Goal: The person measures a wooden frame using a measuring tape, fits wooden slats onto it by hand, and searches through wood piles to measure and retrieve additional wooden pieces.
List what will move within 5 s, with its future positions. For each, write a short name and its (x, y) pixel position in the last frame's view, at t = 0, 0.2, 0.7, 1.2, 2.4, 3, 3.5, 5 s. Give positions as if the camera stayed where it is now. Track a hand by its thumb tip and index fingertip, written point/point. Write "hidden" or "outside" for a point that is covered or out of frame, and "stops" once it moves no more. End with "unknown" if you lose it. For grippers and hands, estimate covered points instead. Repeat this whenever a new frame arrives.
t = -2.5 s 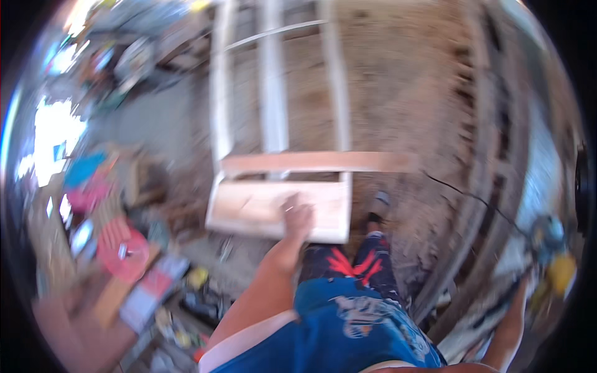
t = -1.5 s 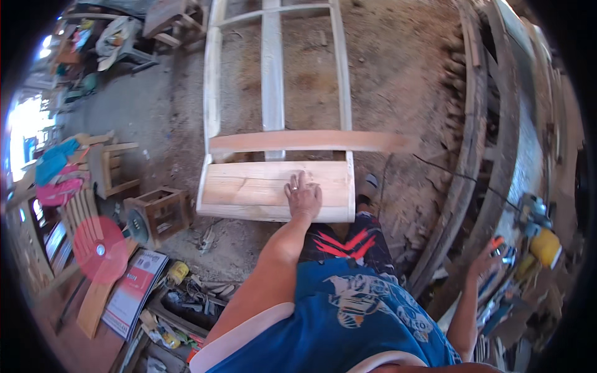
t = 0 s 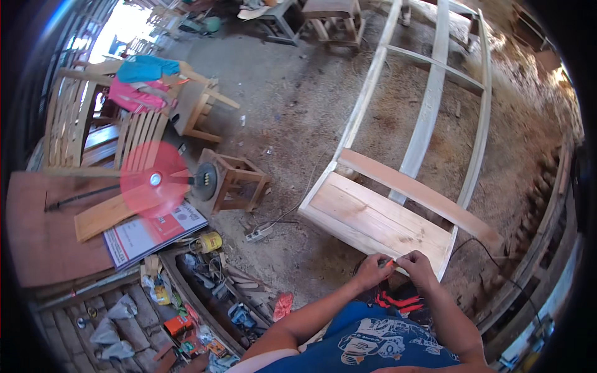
orange and black tape measure: (387, 265) (344, 276) (305, 291) (285, 278) (272, 278) (280, 284) (372, 271) (471, 365)
left hand: (391, 266)/(385, 258) (351, 267)/(343, 270) (304, 285)/(302, 293) (284, 272)/(286, 278) (270, 271)/(268, 278) (279, 278)/(276, 284) (369, 253)/(371, 256) (376, 254)/(376, 246)
right hand: (403, 260)/(404, 260) (435, 231)/(435, 230) (419, 200)/(419, 201) (381, 162)/(387, 159) (379, 165)/(385, 169) (379, 168)/(386, 169) (400, 222)/(397, 221) (479, 337)/(474, 336)

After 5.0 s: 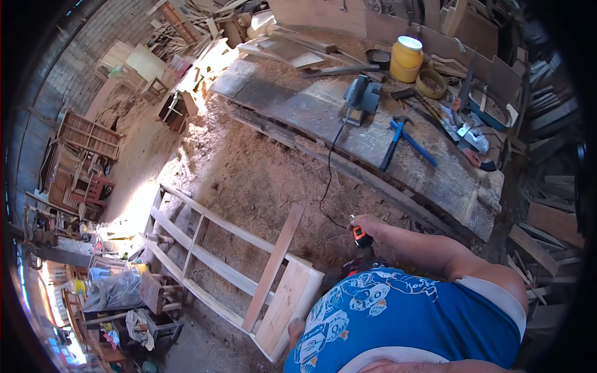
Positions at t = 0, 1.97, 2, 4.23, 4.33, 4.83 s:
orange and black tape measure: (360, 235) (440, 151) stops
left hand: (301, 318)/(298, 317) (336, 135)/(341, 144) (329, 140)/(333, 150) (30, 136)/(58, 87) (33, 115)/(61, 72) (64, 109)/(80, 77)
right hand: (350, 223)/(349, 230) (406, 140)/(409, 136) (408, 143)/(411, 138) (490, 54)/(481, 50) (499, 41)/(491, 36) (537, 65)/(528, 53)

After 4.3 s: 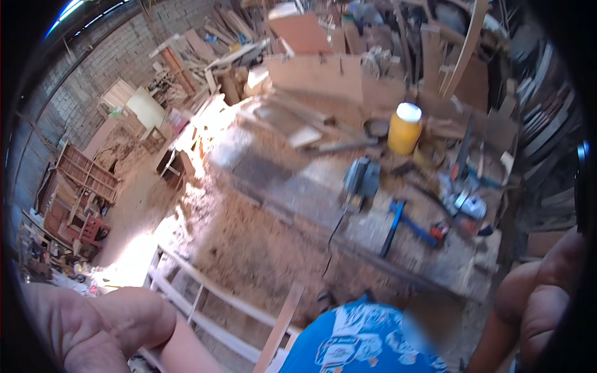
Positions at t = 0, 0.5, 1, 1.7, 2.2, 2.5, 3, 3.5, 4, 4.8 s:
flat reddish wooden slat: (278, 332) (278, 332) (278, 332) (278, 332) (272, 332) (273, 329) (274, 332) (267, 327) (232, 319) (232, 317)
left hand: (55, 325)/(55, 277) (80, 311)/(76, 266) (97, 330)/(89, 294) (267, 283)/(262, 281) (286, 319)/(285, 318) (285, 309)/(282, 310) (296, 309)/(294, 308) (287, 303)/(282, 300) (244, 297)/(239, 295) (256, 295)/(254, 297)
right hand: (521, 258)/(517, 240) (545, 270)/(545, 249) (504, 259)/(505, 235) (356, 241)/(351, 232) (348, 258)/(346, 252) (364, 264)/(360, 258) (373, 271)/(372, 268) (318, 259)/(317, 257) (292, 250)/(293, 248) (272, 211)/(273, 210)

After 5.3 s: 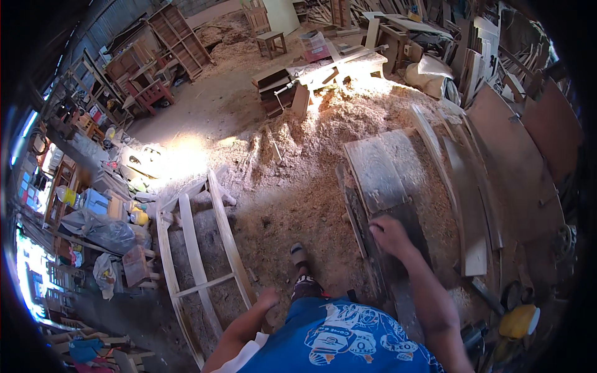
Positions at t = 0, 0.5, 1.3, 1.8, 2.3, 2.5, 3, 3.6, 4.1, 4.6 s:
long pale wooden strip: (276, 147) (276, 147) (277, 157) (278, 146) (276, 146) (273, 134) (311, 101) (317, 108) (369, 121) (389, 139)
left hand: (278, 296)/(275, 296) (282, 204)/(281, 207) (283, 163)/(281, 167) (278, 162)/(284, 161) (283, 168)/(288, 172) (287, 169)/(291, 171) (314, 181)/(307, 173) (295, 167)/(300, 175) (294, 197)/(297, 199) (300, 209)/(301, 209)
right hand: (371, 229)/(371, 225) (348, 144)/(352, 136) (347, 148)/(359, 146) (348, 151)/(357, 146) (348, 150)/(353, 142) (348, 150)/(354, 144) (308, 150)/(314, 144) (318, 160)/(316, 155) (380, 187)/(384, 179) (395, 209)/(402, 198)

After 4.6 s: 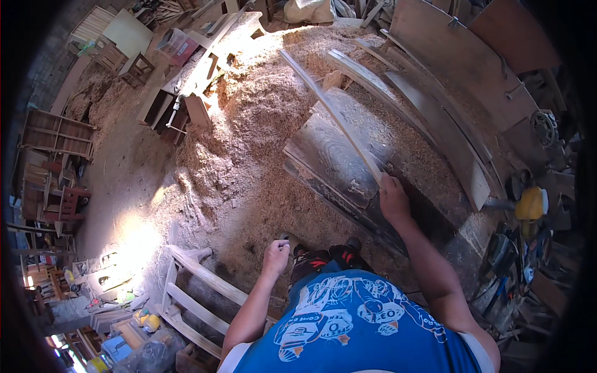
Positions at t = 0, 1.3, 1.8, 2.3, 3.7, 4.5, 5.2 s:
long pale wooden strip: (333, 114) (339, 128) (340, 126) (339, 131) (350, 147) stops
left hand: (287, 245)/(286, 242) (269, 283)/(267, 282) (277, 276)/(277, 277) (270, 280)/(269, 284) (339, 152)/(320, 136) stops
right hand: (384, 190)/(384, 174) (387, 199)/(388, 184) (398, 192)/(399, 179) (395, 194)/(399, 186) (407, 199)/(412, 199) stops

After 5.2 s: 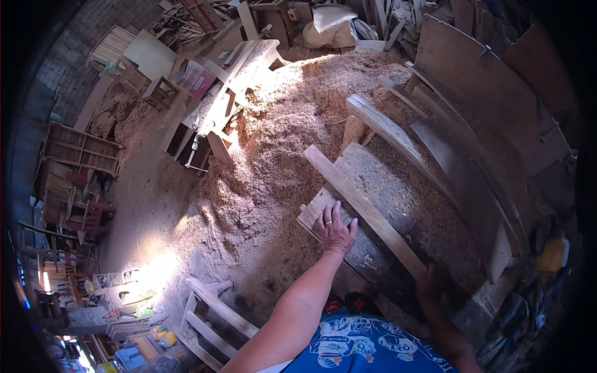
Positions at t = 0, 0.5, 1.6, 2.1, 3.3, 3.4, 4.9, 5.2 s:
long pale wooden strip: (367, 210) (367, 211) (367, 211) (365, 205) (352, 191) (351, 189) (317, 149) (317, 149)
right hand: (425, 269)/(429, 269) (425, 268)/(429, 269) (425, 269)/(428, 270) (422, 259)/(429, 255) (410, 249)/(417, 244) (407, 248)/(415, 242) (345, 176)/(357, 165) (344, 177)/(358, 164)

